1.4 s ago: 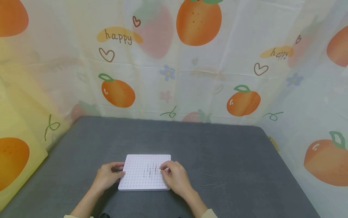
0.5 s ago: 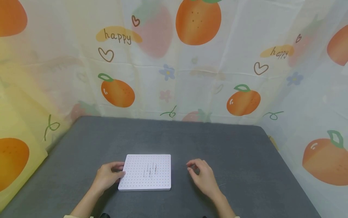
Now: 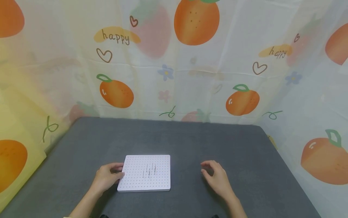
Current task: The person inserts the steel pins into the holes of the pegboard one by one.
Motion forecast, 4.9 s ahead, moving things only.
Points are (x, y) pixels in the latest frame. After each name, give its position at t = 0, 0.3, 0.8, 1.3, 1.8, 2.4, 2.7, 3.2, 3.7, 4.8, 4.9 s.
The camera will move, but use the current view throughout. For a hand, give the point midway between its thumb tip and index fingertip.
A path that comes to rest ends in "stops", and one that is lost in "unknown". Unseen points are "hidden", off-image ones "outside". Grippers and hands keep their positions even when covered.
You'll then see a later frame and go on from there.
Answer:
thin steel pin: (208, 175) (208, 175) (208, 175) (208, 174) (207, 174) (208, 175) (209, 173) (204, 168) (197, 166) (173, 167) (170, 166)
right hand: (198, 168) (201, 170) (203, 173) (203, 174) (204, 174) (204, 175) (205, 173) (202, 168) (194, 167) (171, 166) (169, 166)

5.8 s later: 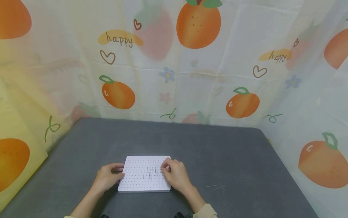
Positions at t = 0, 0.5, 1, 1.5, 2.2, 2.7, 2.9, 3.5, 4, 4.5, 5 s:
right hand: (160, 168) (159, 168) (159, 170) (164, 170) (181, 171) (196, 174) (200, 177) (206, 183) stops

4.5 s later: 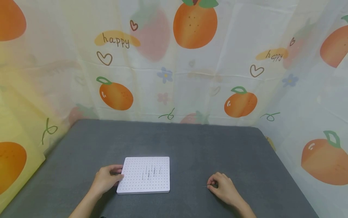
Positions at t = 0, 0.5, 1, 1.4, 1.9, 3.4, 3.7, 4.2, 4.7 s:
thin steel pin: (208, 186) (208, 186) (207, 178) (202, 173) (193, 167) (166, 171) (162, 171) (160, 172) (159, 173)
right hand: (204, 186) (205, 185) (204, 177) (199, 172) (191, 168) (164, 170) (161, 170) (159, 171) (158, 172)

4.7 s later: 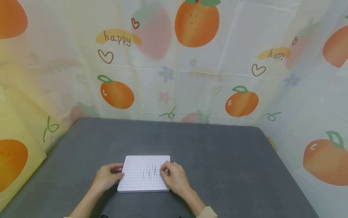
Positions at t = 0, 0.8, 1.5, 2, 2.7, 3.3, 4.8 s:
right hand: (159, 171) (166, 169) (184, 170) (201, 170) (215, 178) (217, 184) (215, 185)

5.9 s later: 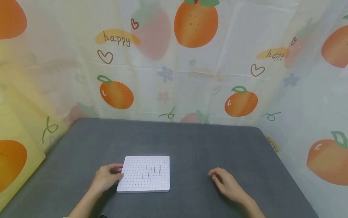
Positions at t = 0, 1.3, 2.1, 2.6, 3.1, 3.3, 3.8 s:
thin steel pin: (210, 176) (184, 170) (166, 173) (159, 175) (157, 176) stops
right hand: (207, 176) (180, 170) (165, 172) (157, 174) (155, 175) stops

